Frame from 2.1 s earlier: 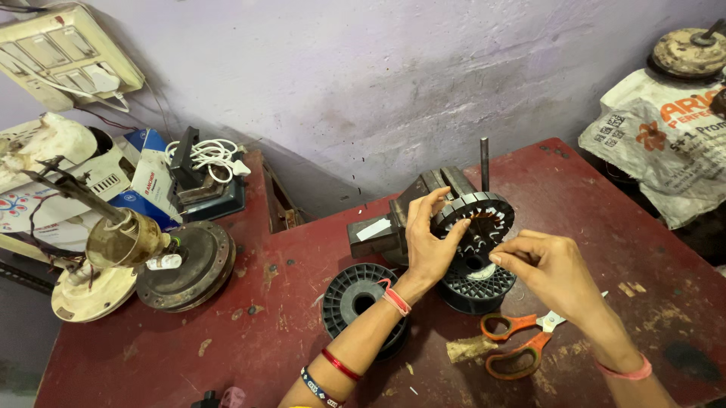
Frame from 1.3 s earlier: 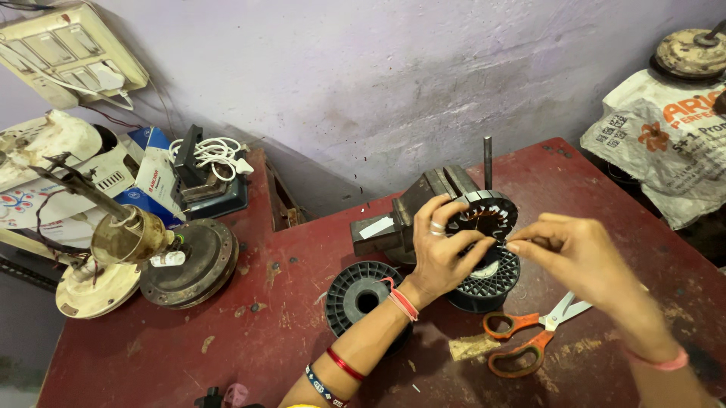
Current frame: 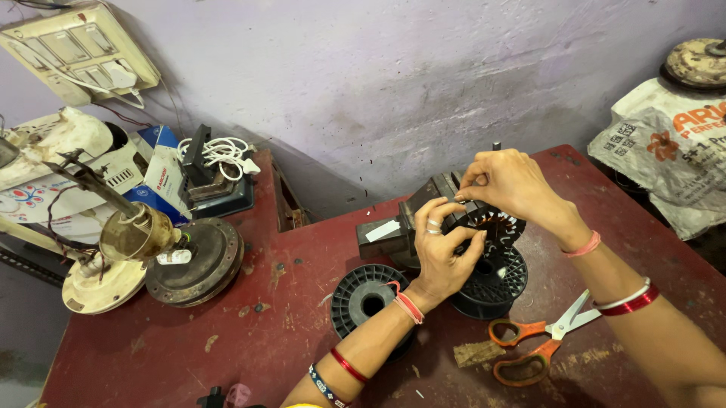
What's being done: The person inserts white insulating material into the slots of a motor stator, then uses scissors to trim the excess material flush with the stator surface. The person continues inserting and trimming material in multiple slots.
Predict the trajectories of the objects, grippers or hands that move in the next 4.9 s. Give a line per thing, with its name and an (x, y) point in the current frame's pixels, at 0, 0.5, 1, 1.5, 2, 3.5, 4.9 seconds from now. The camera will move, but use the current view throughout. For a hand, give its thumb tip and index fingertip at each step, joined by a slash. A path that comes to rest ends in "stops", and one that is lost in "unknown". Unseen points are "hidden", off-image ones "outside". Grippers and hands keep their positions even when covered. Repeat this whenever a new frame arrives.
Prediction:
thin copper winding wire: (458, 201) (466, 196) (475, 190) (471, 190) (478, 189) (482, 185) (501, 236)
left hand: (482, 235)/(474, 234) (480, 233)/(447, 191) (472, 242)/(468, 203) (469, 241)/(467, 208) (465, 237)/(466, 209) (472, 197)/(473, 192) (470, 202)/(470, 196)
right hand: (461, 196)/(467, 186) (471, 193)/(476, 184) (480, 188)/(488, 178) (474, 187)/(485, 179) (482, 189)/(493, 181) (493, 180)/(494, 177) (508, 237)/(513, 230)

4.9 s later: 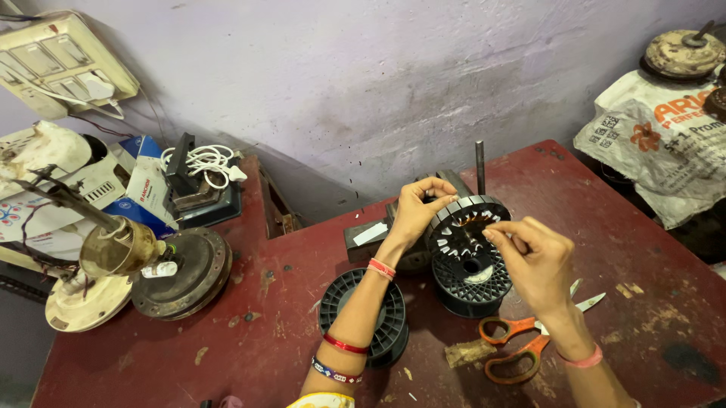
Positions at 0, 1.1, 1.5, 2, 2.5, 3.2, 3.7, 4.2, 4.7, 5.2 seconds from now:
thin copper winding wire: (483, 231) (482, 267) (477, 269) (476, 270) (476, 268) (455, 197) (448, 196) (453, 186) (464, 190) (477, 198)
left hand: (454, 199)/(454, 193) (462, 218)/(464, 192) (463, 221)/(463, 196) (466, 221)/(464, 197) (451, 252)/(475, 226) (467, 237)/(463, 236) (464, 231)/(451, 232) (428, 195)/(433, 181) (436, 185)/(444, 176) (438, 202)/(450, 184)
right hand: (490, 232)/(495, 225) (488, 271)/(492, 265) (483, 272)/(486, 266) (480, 273)/(483, 267) (481, 271)/(484, 263) (456, 190)/(457, 182) (449, 190)/(454, 182) (457, 183)/(463, 178) (469, 187)/(477, 186) (483, 197)/(487, 193)

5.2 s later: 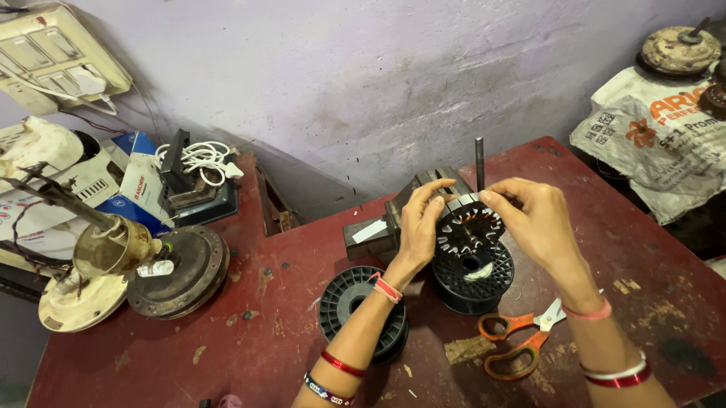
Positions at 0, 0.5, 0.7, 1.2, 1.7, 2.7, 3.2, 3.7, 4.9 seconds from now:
black plastic spool with radial ribs: (361, 308) (361, 308) (361, 308) (361, 308) (361, 308) (361, 308) (361, 308) (356, 293) (370, 301)
thin copper winding wire: (479, 196) (477, 236) (476, 246) (479, 253) (478, 265) (488, 226) (495, 271) (497, 271) (490, 289)
left hand: (439, 200)/(451, 182) (448, 206)/(446, 189) (448, 206)/(443, 188) (463, 222)/(452, 191) (462, 224)/(455, 194) (466, 225)/(460, 207) (385, 281)/(386, 273) (319, 275)/(321, 269) (337, 282)/(332, 277)
right hand: (485, 195)/(488, 191) (484, 237)/(485, 231) (485, 249)/(484, 244) (489, 257)/(488, 249) (487, 267)/(485, 260) (500, 231)/(495, 225) (512, 279)/(503, 269) (515, 278)/(506, 272) (504, 296)/(502, 294)

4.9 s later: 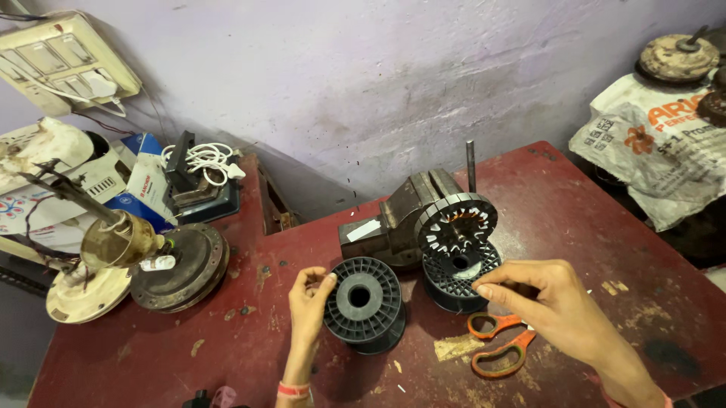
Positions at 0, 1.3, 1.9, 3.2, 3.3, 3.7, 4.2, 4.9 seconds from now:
thin copper winding wire: (473, 284) (472, 208) (434, 193) (447, 179) (450, 183) (462, 198) (463, 209) (465, 241)
left hand: (327, 279)/(323, 274) (454, 235)/(448, 240) (450, 230)/(452, 244) (418, 189)/(429, 173) (419, 191)/(429, 173) (416, 193)/(425, 170) (419, 197)/(435, 178) (433, 205)/(425, 184)
right hand: (482, 289)/(481, 287) (490, 193)/(486, 189) (434, 180)/(437, 177) (453, 177)/(458, 173) (456, 181)/(462, 175) (468, 199)/(470, 194) (471, 210)/(472, 203) (472, 245)/(473, 237)

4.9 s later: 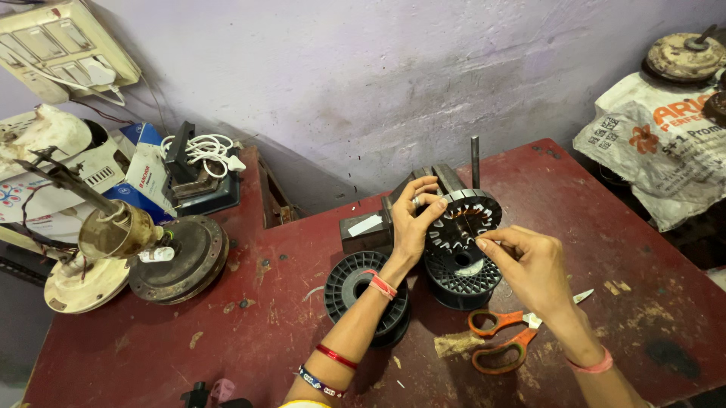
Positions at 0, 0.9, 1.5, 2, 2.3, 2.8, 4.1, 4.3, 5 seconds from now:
thin copper winding wire: (475, 239) (473, 248) (473, 258) (472, 262) (469, 262) (478, 268) (443, 193) (443, 192) (439, 182)
left hand: (443, 202)/(435, 180) (453, 213)/(436, 182) (454, 215)/(440, 182) (456, 215)/(430, 186) (457, 216)/(430, 193) (447, 216)/(436, 188) (457, 236)/(461, 233) (458, 238)/(461, 228) (446, 232)/(440, 219)
right hand: (483, 243)/(483, 235) (480, 252)/(479, 245) (480, 260)/(480, 254) (477, 265)/(478, 259) (475, 264)/(475, 258) (486, 274)/(484, 265) (439, 183)/(445, 175) stops

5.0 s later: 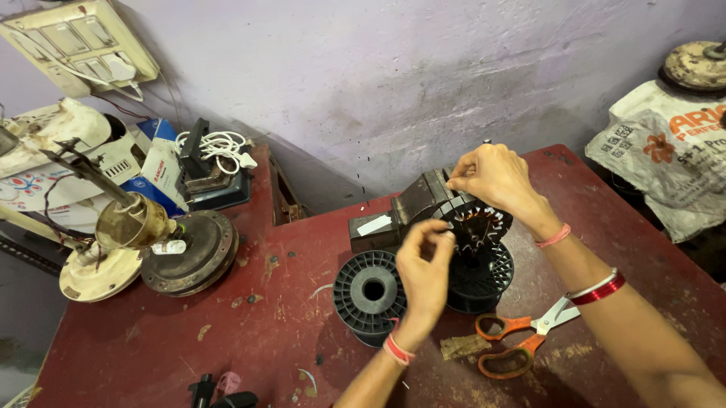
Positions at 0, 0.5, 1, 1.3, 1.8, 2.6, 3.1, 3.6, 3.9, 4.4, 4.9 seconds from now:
thin copper winding wire: (448, 187) (457, 184) (472, 194) (480, 200) (479, 209) (483, 241) (480, 256) (478, 274) (481, 288) (480, 291) (470, 293)
left hand: (454, 236)/(448, 223) (442, 188)/(441, 169) (435, 192)/(450, 177) (432, 190)/(461, 188) (440, 197)/(466, 195) (466, 220)/(446, 183) (470, 221)/(436, 182) (470, 218)/(436, 183) (466, 219)/(440, 185) (467, 221)/(442, 183) (466, 221)/(438, 196)
right hand: (452, 185)/(456, 177) (459, 183)/(464, 176) (477, 194)/(485, 188) (486, 201)/(489, 196) (486, 213)/(484, 204) (491, 247)/(490, 236) (488, 261)/(486, 252) (487, 279)/(485, 271) (488, 295)/(487, 286) (487, 299)/(485, 289) (477, 302)/(474, 292)

